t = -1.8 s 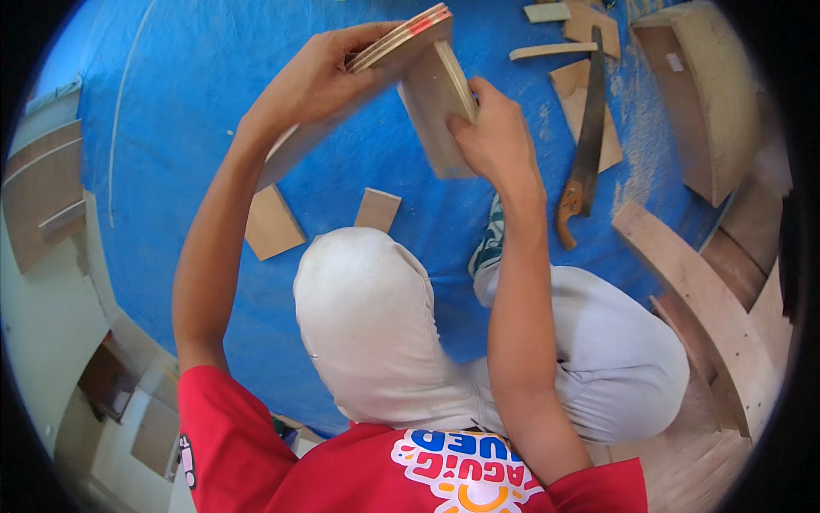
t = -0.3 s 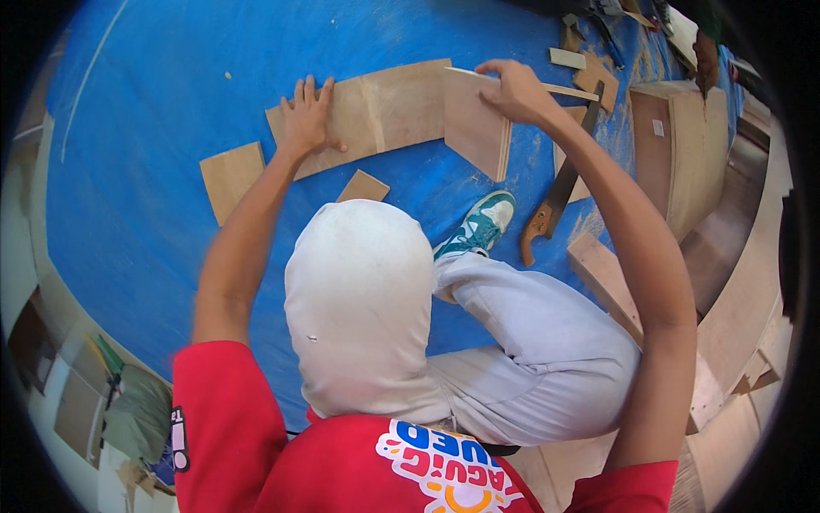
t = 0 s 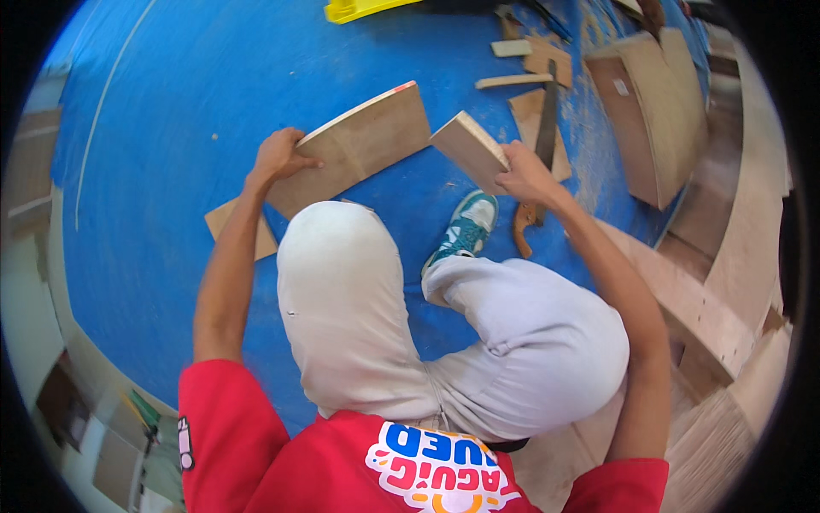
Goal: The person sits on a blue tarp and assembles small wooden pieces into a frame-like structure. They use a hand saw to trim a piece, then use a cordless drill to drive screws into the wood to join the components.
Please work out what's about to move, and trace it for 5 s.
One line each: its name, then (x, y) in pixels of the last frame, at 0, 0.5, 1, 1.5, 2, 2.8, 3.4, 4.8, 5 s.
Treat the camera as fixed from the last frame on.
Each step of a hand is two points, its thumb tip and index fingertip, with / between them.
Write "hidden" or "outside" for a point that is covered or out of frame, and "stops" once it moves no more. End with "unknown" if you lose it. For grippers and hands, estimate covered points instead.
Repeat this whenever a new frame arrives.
long rectangular plywood board: (348, 150) (385, 68) (445, 159) (430, 167) (459, 161) (416, 174) (414, 172) (412, 166) (412, 164)
square plywood piece: (470, 151) (461, 132) (465, 192) hidden hidden (474, 120) (475, 118) (496, 124) (498, 120)
left hand: (318, 170)/(308, 142) (337, 104)/(395, 62) (404, 216)/(457, 177) (417, 230)/(440, 189) (471, 143)/(444, 97) (421, 113)/(400, 131) (426, 108)/(404, 124) (429, 102)/(408, 116) (428, 101)/(405, 115)
right hand: (497, 174)/(489, 156) (456, 166)/(463, 154) (453, 184)/(461, 165) (447, 185)/(452, 173) (452, 182)/(463, 164) (468, 157)/(478, 136) (470, 156)/(482, 136) (486, 176)/(509, 144) (483, 161)/(507, 136)

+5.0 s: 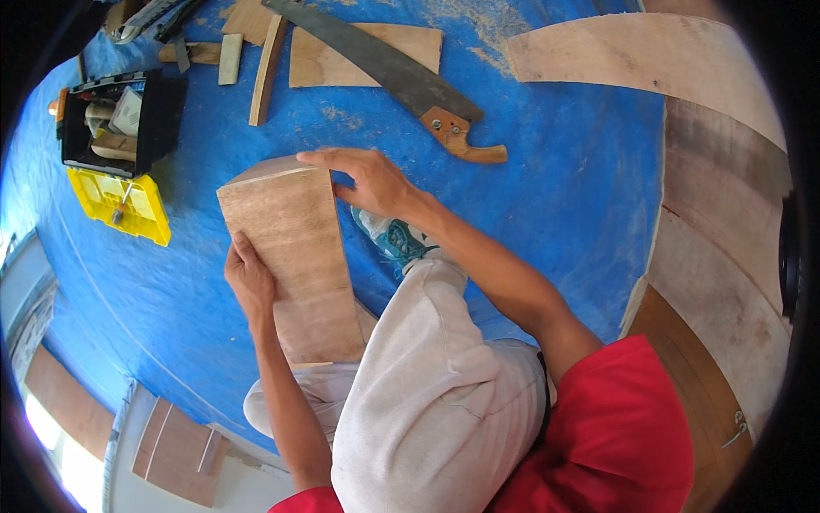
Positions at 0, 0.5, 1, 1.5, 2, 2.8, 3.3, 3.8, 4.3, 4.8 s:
long rectangular plywood board: (297, 263) (298, 268) (298, 265) (298, 264) (292, 266) (251, 299) (231, 278) stops
square plywood piece: (273, 168) (277, 168) (280, 172) (277, 170) (267, 171) (264, 186) stops
left hand: (238, 230)/(256, 234) (240, 235)/(256, 239) (242, 238)/(261, 247) (242, 234)/(258, 243) (249, 228)/(264, 244) (211, 290)/(225, 293) (190, 251)/(179, 267) (210, 252)/(188, 267) (127, 238)/(124, 260) (129, 239)/(123, 261)
right hand: (328, 188)/(303, 152) (330, 188)/(312, 165) (336, 197)/(314, 174) (339, 195)/(311, 171) (294, 204)/(296, 166) (324, 200)/(305, 187) (240, 166)/(229, 135) (111, 151)/(115, 111) (92, 140)/(90, 121) (65, 118)/(53, 123)

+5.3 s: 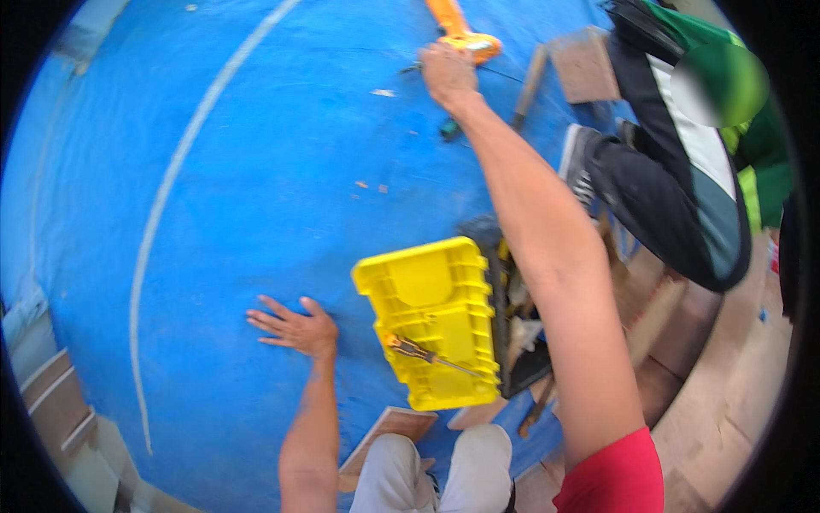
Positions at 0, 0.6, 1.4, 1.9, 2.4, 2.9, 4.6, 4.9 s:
orange cordless drill: (464, 45) (447, 116) (569, 433) (543, 441) (539, 437) (532, 435) (519, 447) (514, 442)
small cardboard box of screws: (599, 254) (599, 254) (599, 254) (599, 254) (602, 254) (598, 286) (593, 280) (593, 280)
left hand: (300, 296)/(259, 297) (291, 290)/(253, 292) (273, 282)/(248, 270) (626, 278)/(630, 254) (598, 270)/(599, 263) (578, 306)/(578, 300) (495, 429)/(492, 438) (526, 440)/(509, 448)
right hand: (428, 64)/(425, 56) (469, 105)/(481, 85) (590, 422)/(581, 402) (549, 426)/(545, 410) (545, 422)/(541, 408) (536, 421)/(531, 408) (529, 429)/(518, 426) (526, 426)/(515, 424)

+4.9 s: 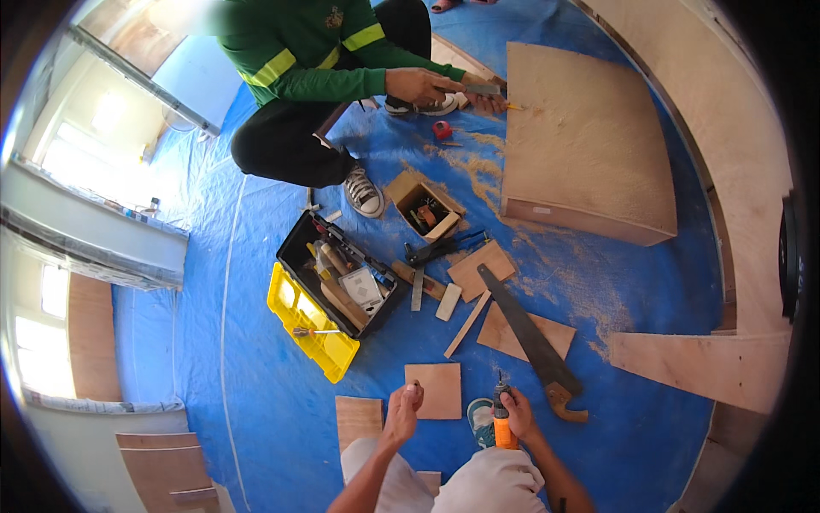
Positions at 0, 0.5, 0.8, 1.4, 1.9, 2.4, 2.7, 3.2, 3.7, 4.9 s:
orange cordless drill: (502, 421) (520, 419) (507, 424) outside outside outside outside outside outside outside
black screw: (416, 383) (390, 410) (370, 429) (322, 470) outside outside outside (331, 502) outside outside
left hand: (409, 384)/(412, 405) (394, 414)/(400, 403) (160, 396)/(167, 375) (312, 475)/(324, 461) outside/(317, 512) outside outside (324, 501)/(335, 503) outside outside
right hand: (504, 393)/(497, 398) (534, 385)/(512, 395) (515, 380)/(502, 399) (351, 489)/(378, 501) outside outside outside outside outside outside

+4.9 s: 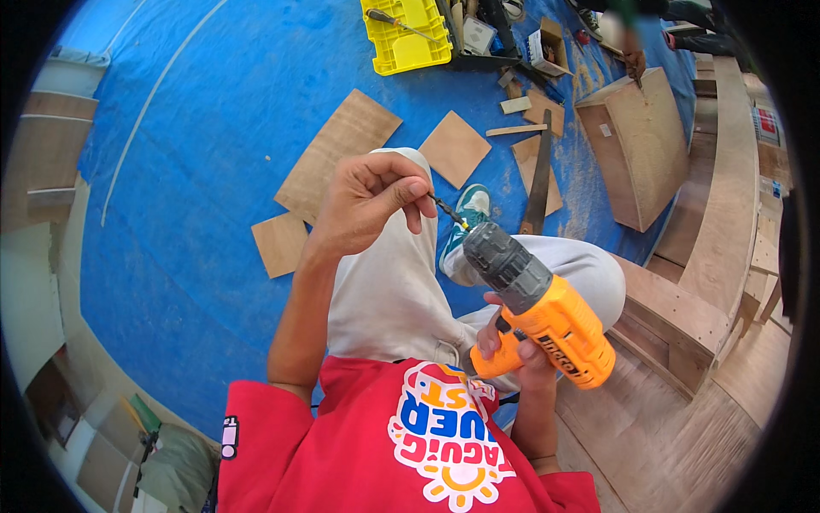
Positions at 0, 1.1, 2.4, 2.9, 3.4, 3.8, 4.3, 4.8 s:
square plywood piece: (455, 149) (455, 149) (455, 149) (456, 154) (450, 150) (427, 157) (455, 155) (456, 162)
orange cordless drill: (541, 310) (498, 280) (590, 307) (595, 307) (608, 307) (594, 304) (597, 306) (600, 299)
black screw: (430, 196) (543, 110) (599, 156) (611, 172) (619, 172) (597, 160) (595, 164) (604, 169)
left hand: (421, 180)/(427, 187) (539, 121)/(549, 143) (366, 171)/(332, 125) (429, 162)/(469, 125) (439, 145)/(442, 135) (480, 155)/(489, 142) (437, 175)/(447, 140) (435, 167)/(435, 144)
right hand: (525, 352)/(490, 290) (485, 273)/(472, 247) (534, 306)/(555, 265) (540, 305)/(570, 271) (547, 305)/(575, 272) (538, 306)/(566, 268) (539, 310)/(566, 275) (543, 306)/(566, 267)

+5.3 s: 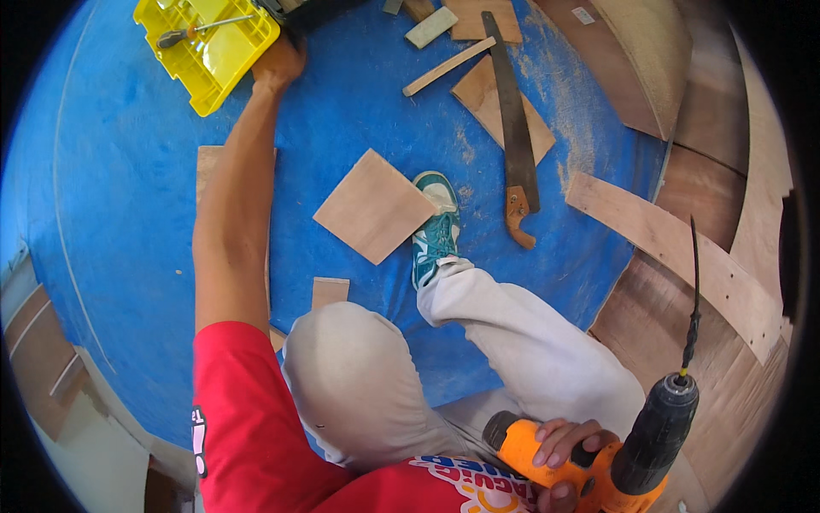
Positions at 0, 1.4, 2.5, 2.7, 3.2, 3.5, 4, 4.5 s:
square plywood piece: (374, 205) (374, 205) (347, 190) (340, 193) (387, 223) (407, 233) (401, 243) (369, 236)
orange cordless drill: (628, 464) (641, 454) (609, 489) (612, 490) (605, 498) (604, 498) (607, 496) (607, 492)
black screw: (696, 254) (677, 237) (671, 223) (672, 217) (669, 233) (665, 236) (671, 236) (661, 231)
left hand: (303, 39)/(282, 24) (315, 197)/(283, 168) (335, 203)/(329, 158) (333, 208)/(314, 158) (350, 214)/(358, 194) (371, 207)/(384, 188) (386, 211)/(381, 167) (257, 200)/(196, 200)
right hand: (555, 501)/(593, 430) (586, 478)/(607, 417) (537, 501)/(571, 437) (531, 499)/(572, 448) (533, 508)/(567, 441) (529, 506)/(566, 438) stops

